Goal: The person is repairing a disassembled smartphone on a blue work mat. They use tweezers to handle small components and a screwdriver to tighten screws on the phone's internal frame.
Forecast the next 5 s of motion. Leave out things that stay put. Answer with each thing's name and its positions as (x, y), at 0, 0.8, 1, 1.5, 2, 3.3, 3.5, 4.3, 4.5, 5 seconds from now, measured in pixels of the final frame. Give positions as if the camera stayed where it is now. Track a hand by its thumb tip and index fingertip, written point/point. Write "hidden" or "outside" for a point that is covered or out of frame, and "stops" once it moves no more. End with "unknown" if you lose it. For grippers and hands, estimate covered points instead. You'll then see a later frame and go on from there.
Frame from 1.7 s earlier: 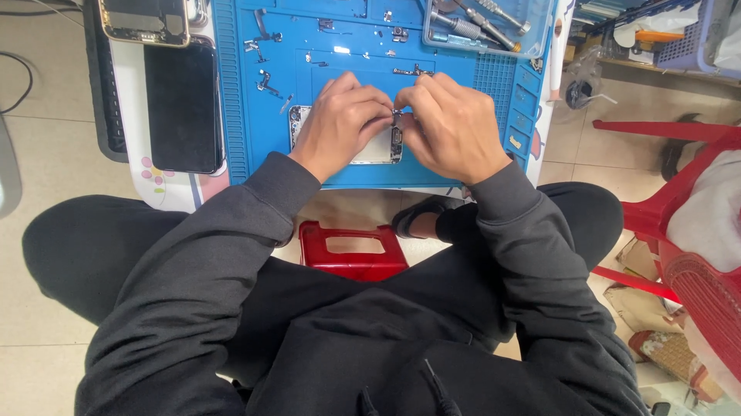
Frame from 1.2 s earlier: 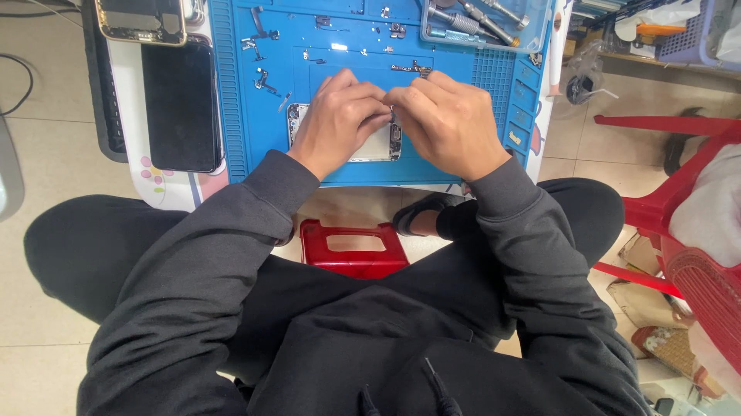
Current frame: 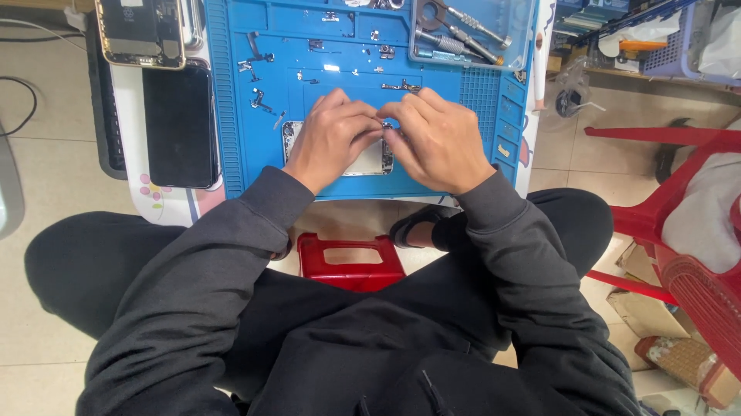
silver precision screwdriver: (389, 125) (382, 126) (380, 126) (376, 126) (380, 124) (460, 115) (477, 95) (479, 29) stops
left hand: (381, 129)/(378, 130) (380, 130)/(378, 133) (379, 131)/(377, 133) (367, 135)/(368, 139) (366, 136)/(362, 138) (373, 136)/(372, 123) (376, 137)/(373, 124) (378, 134)/(376, 128) stops
right hand: (388, 125)/(383, 118) (384, 124)/(375, 126) (388, 123)/(377, 123) (385, 120)/(378, 121) (390, 117)/(384, 114) (465, 99)/(460, 94) (481, 79)/(479, 77) (501, 33)/(493, 21) (500, 38)/(490, 26) (466, 150)/(478, 156)

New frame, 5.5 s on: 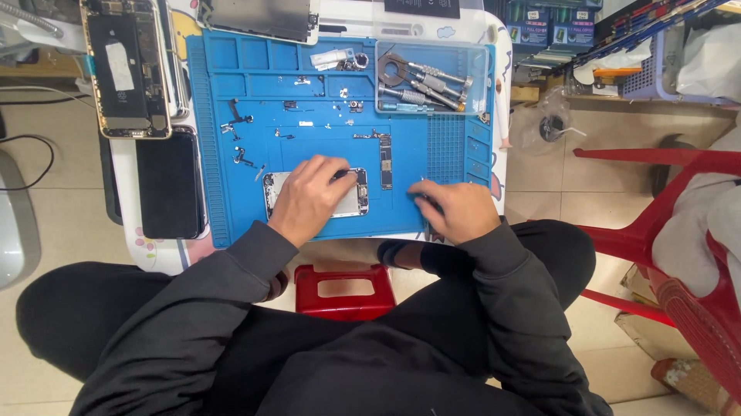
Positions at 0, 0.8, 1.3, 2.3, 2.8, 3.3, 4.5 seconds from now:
metal tweezers: (426, 208) (460, 180) (453, 171) (408, 187) (405, 186) (417, 181) (418, 212)
left hand: (347, 180)/(351, 181) (355, 184)/(352, 180) (352, 180)/(353, 178) (357, 194)/(361, 188) (357, 195)/(357, 193) (349, 185)/(352, 187) (348, 183)/(353, 181)
right hand: (422, 198)/(420, 195) (429, 183)/(434, 191) (432, 156)/(433, 160) (385, 183)/(385, 188) (381, 184)/(379, 188) (389, 181)/(390, 174) (386, 194)/(387, 193)

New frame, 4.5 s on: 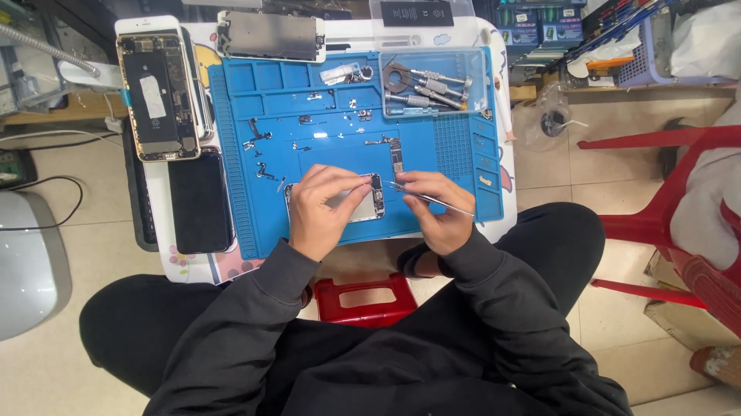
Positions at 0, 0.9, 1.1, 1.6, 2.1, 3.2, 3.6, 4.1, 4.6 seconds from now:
metal tweezers: (435, 201) (399, 201) (398, 203) (400, 202) (404, 177) stops
right hand: (403, 190)/(404, 188) (392, 195)/(391, 198) (392, 196)/(391, 199) (393, 194)/(392, 197) (397, 177)/(394, 176) (391, 179)/(388, 178) stops

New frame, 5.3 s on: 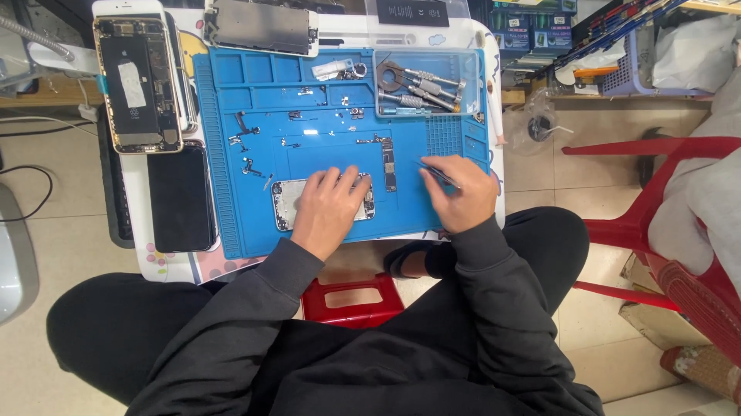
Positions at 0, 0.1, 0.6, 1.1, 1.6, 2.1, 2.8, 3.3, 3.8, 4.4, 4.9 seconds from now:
silver precision screwdriver: (431, 88) (431, 88) (431, 88) (433, 87) (453, 89) (441, 136) (397, 166) (393, 168) (391, 169) (388, 170) (384, 170)
metal tweezers: (440, 176) (439, 184) (399, 223) stops
right hand: (423, 169)/(419, 163) (430, 174)/(424, 169) (425, 191)/(416, 188) (446, 87)/(452, 86) (470, 94)/(473, 87) (434, 139)/(435, 133) (381, 172)/(383, 167) (380, 176)/(380, 169) (380, 176)/(379, 168) (378, 176)/(377, 168) (373, 176)/(373, 169)

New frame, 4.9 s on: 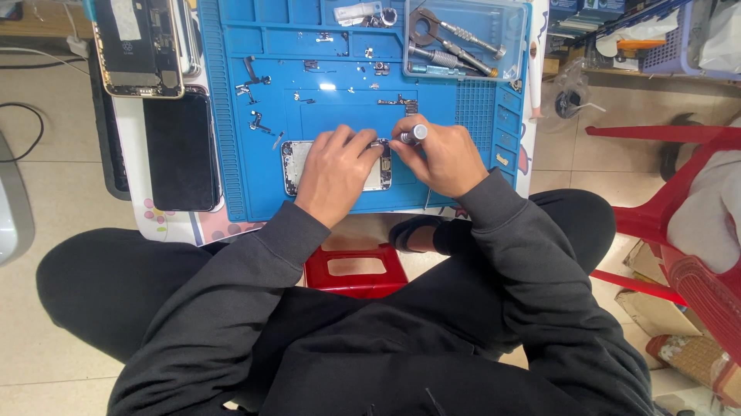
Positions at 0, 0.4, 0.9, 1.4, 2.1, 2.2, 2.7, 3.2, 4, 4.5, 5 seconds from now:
right hand: (396, 141)/(397, 133) (397, 132)/(400, 129) (395, 136)/(411, 131) (398, 127)/(399, 127) (400, 128)/(396, 125) (399, 127)/(396, 124) (403, 128)/(397, 119) (407, 128)/(401, 121) (394, 146)/(391, 125) (396, 138)/(394, 121) (401, 131)/(397, 122)

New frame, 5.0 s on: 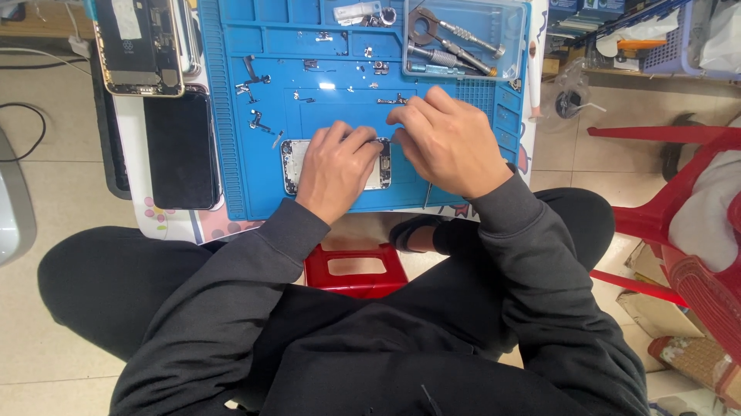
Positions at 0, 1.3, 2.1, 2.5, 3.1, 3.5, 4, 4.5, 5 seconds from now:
silver precision screwdriver: (397, 135) (400, 134) (392, 135) (398, 131) (390, 140) (402, 139) (504, 76) (494, 48) (474, 45)
right hand: (400, 130)/(396, 121) (389, 131)/(402, 123) (392, 138)/(398, 130) (392, 133)/(394, 118) (393, 142)/(392, 133) (397, 144)/(397, 117) (516, 69)/(507, 59) (500, 54)/(494, 35) (483, 50)/(476, 43)

